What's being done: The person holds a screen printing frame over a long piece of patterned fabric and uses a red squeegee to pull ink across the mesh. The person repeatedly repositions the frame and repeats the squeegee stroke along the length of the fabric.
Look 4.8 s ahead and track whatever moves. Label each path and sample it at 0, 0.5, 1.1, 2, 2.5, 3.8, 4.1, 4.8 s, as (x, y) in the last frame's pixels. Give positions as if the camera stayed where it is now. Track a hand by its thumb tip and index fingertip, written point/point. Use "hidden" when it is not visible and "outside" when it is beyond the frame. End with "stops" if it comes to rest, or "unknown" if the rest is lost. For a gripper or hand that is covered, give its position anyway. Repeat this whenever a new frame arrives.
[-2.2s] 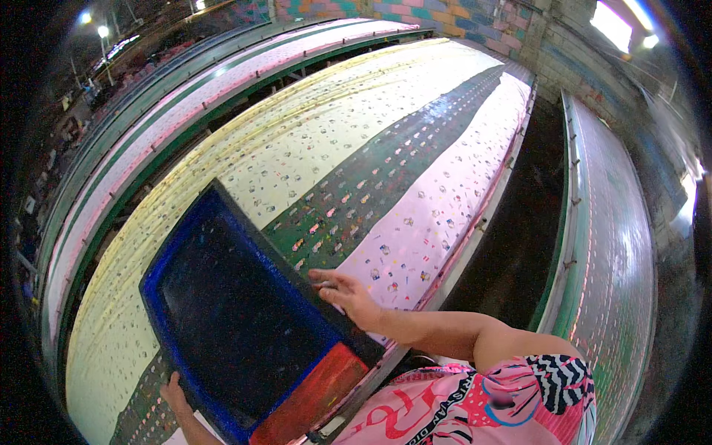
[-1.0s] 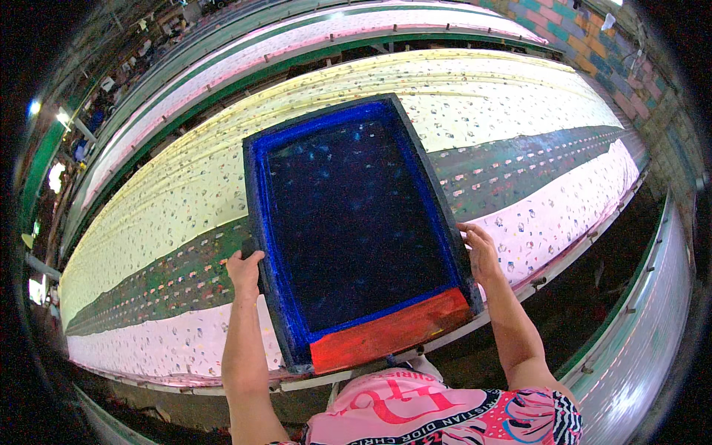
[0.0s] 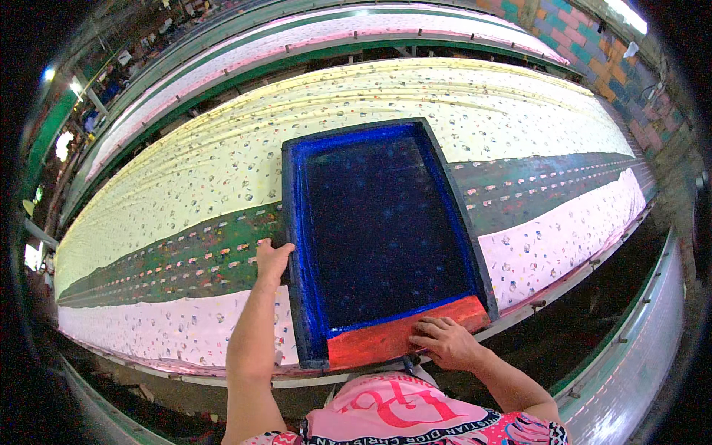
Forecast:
red squeegee: (407, 335) (406, 319) (406, 324) (356, 151) (359, 145) (407, 338) (402, 336) (407, 340)
left hand: (291, 246)/(282, 239) (296, 239)/(285, 222) (296, 243)/(285, 223) (270, 244)/(268, 238) (270, 244)/(269, 239) (279, 231)/(265, 226) (272, 239)/(256, 232) (272, 248)/(254, 246)
right hand: (426, 354)/(411, 338) (410, 328)/(395, 317) (410, 335)/(393, 321) (352, 154)/(343, 149) (359, 147)/(355, 145) (420, 347)/(413, 331) (463, 284)/(465, 256) (481, 260)/(478, 244)

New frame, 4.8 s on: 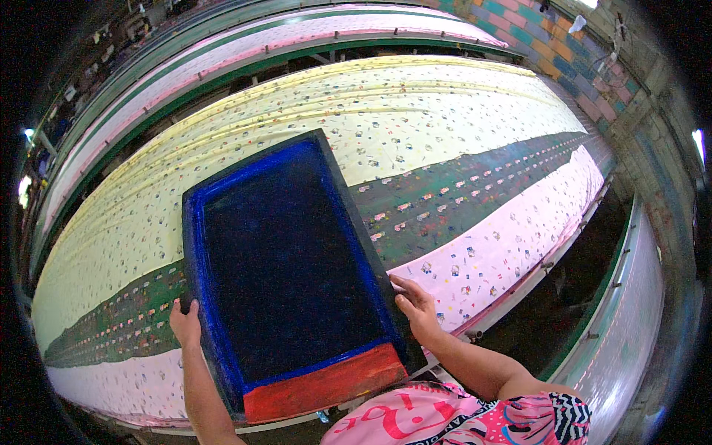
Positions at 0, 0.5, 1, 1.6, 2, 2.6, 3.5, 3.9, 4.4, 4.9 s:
blue-inked screen printing frame: (291, 273) (313, 260) (445, 193) (493, 183) (497, 181) (496, 180) (472, 195) (473, 195) (488, 191) (486, 189)
red squeegee: (327, 386) (349, 368) (482, 286) (532, 258) (535, 253) (539, 250) (536, 253) (536, 243) (542, 252) (507, 203)
left hand: (191, 303)/(177, 302) (196, 289)/(189, 286) (323, 226)/(311, 221) (426, 208)/(416, 201) (434, 204)/(424, 198) (435, 209)/(423, 202) (421, 209)/(410, 195) (420, 205)/(404, 192) (431, 197)/(412, 188) (430, 192)/(413, 190)
right hand: (394, 298)/(391, 278) (420, 267)/(411, 244) (516, 198)/(507, 188) (549, 194)/(541, 187) (552, 194)/(544, 186) (558, 193)/(545, 186) (551, 261)/(541, 255) (536, 252)/(531, 248) (547, 257)/(535, 250) (508, 206)/(497, 201)

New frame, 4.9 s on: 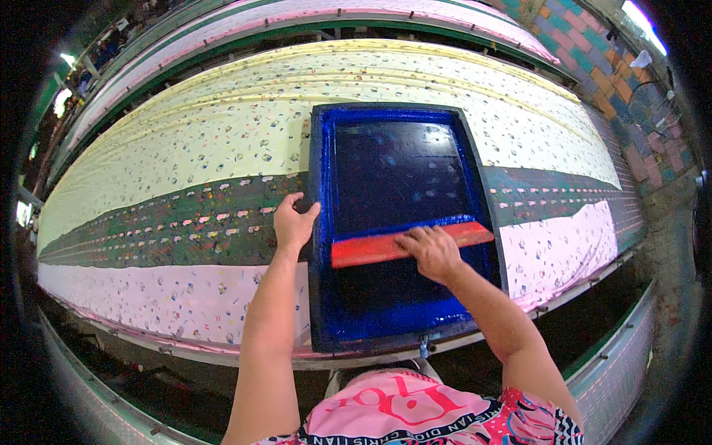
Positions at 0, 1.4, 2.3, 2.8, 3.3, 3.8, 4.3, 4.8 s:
blue-inked screen printing frame: (403, 217) (401, 220) (396, 218) (413, 219) (407, 213) (424, 201) (523, 193) (570, 198)
red squeegee: (414, 245) (408, 180) (424, 323) (412, 326) (411, 329) (419, 317) (530, 278) (581, 268)
left hand: (313, 202)/(300, 195) (290, 200)/(288, 196) (307, 199)/(287, 191) (293, 203)/(270, 205) (281, 205)/(257, 210) (280, 195)/(275, 203) (411, 172)/(403, 171) (519, 192)/(510, 186)
right hand: (414, 249)/(399, 237) (411, 185)/(403, 181) (414, 348)/(414, 321) (481, 276)/(491, 245) (497, 261)/(496, 243) (534, 242)/(519, 222) (588, 213)/(578, 199) (606, 222)/(600, 213)

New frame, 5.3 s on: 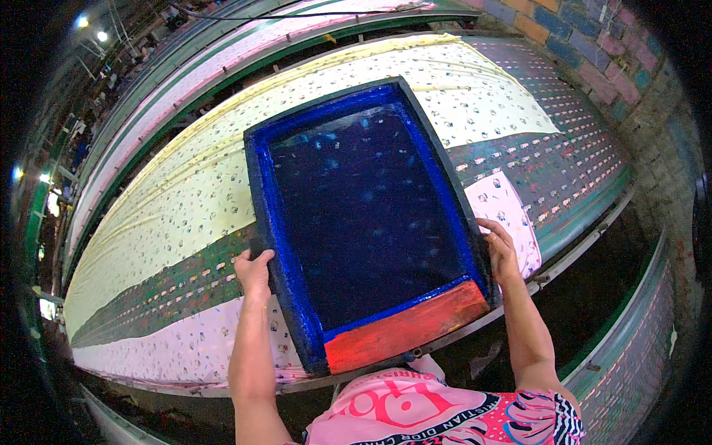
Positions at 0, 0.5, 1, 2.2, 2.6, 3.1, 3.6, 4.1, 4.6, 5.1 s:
blue-inked screen printing frame: (363, 218) (367, 229) (368, 230) (369, 229) (363, 224) (360, 225) (365, 234) (370, 233) (362, 226) (376, 218)
red squeegee: (408, 328) (401, 330) (402, 319) (361, 205) (337, 141) (338, 139) (373, 233) (405, 320) (406, 331) (403, 326)
left hand: (269, 252)/(264, 246) (281, 251)/(274, 245) (287, 244)/(275, 231) (265, 244)/(264, 241) (263, 249)/(261, 245) (262, 250)/(261, 246) (263, 239)/(264, 237) (281, 237)/(268, 238) (265, 243)/(256, 241) (261, 246)/(247, 251)
right hand: (489, 235)/(476, 220) (443, 317)/(432, 294) (426, 329)/(405, 314) (360, 209)/(351, 204) (338, 145)/(328, 142) (341, 141)/(333, 140) (379, 237)/(365, 234) (396, 333)/(391, 317) (436, 324)/(428, 306) (460, 259)/(462, 229)

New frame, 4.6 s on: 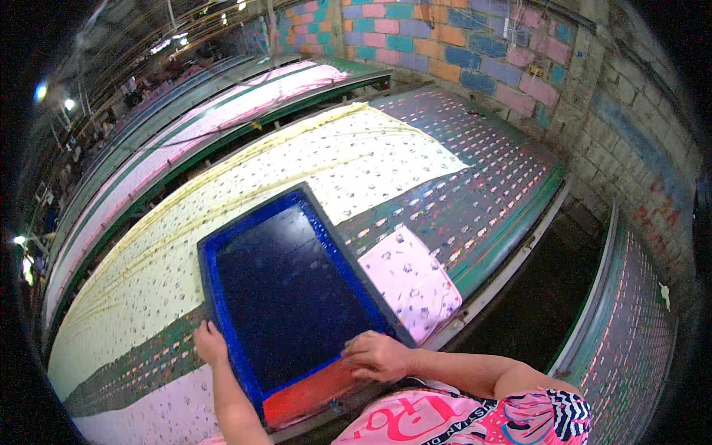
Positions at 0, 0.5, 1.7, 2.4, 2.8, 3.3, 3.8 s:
blue-inked screen printing frame: (291, 300) (295, 292) (355, 234) (446, 190) (455, 191) (456, 199) (457, 197)
red squeegee: (329, 385) (336, 382) (407, 311) (508, 239) (513, 238) (517, 232) (511, 229)
left hand: (211, 323)/(204, 322) (208, 325)/(198, 330) (254, 280)/(250, 277) (394, 215)/(385, 215) (404, 217)/(393, 218) (405, 221)/(392, 226) (409, 211)/(395, 207)
right hand: (358, 376)/(346, 361) (373, 315)/(369, 288) (452, 214)/(437, 203) (519, 181)/(509, 177) (526, 182)/(515, 178) (531, 230)/(521, 221) (523, 231)/(509, 226)

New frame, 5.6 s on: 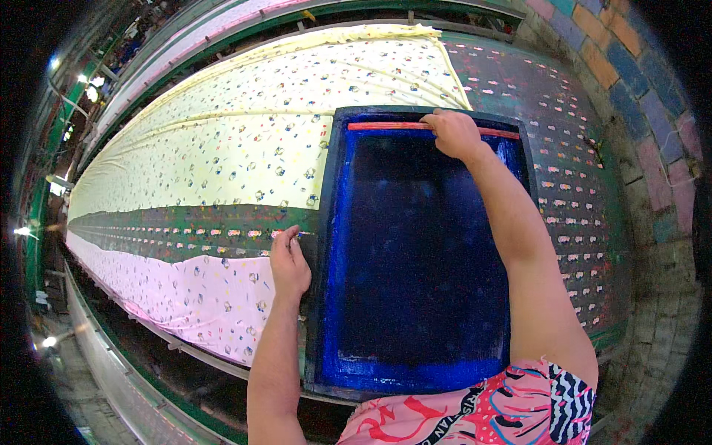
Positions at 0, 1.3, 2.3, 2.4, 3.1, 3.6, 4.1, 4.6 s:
blue-inked screen printing frame: (425, 247) (415, 286) (408, 237) (418, 239) (423, 247) (487, 242) (539, 269) (548, 302)
red squeegee: (434, 128) (412, 377) (390, 347) (398, 350) (404, 361) (479, 372) (529, 375) (561, 383)
right hand: (439, 132)/(426, 124) (402, 395)/(412, 367) (531, 329)/(549, 302) (534, 326)/(553, 299) (531, 321)/(550, 296) (592, 298)/(613, 278) (595, 296)/(607, 272) (610, 279)/(594, 276)

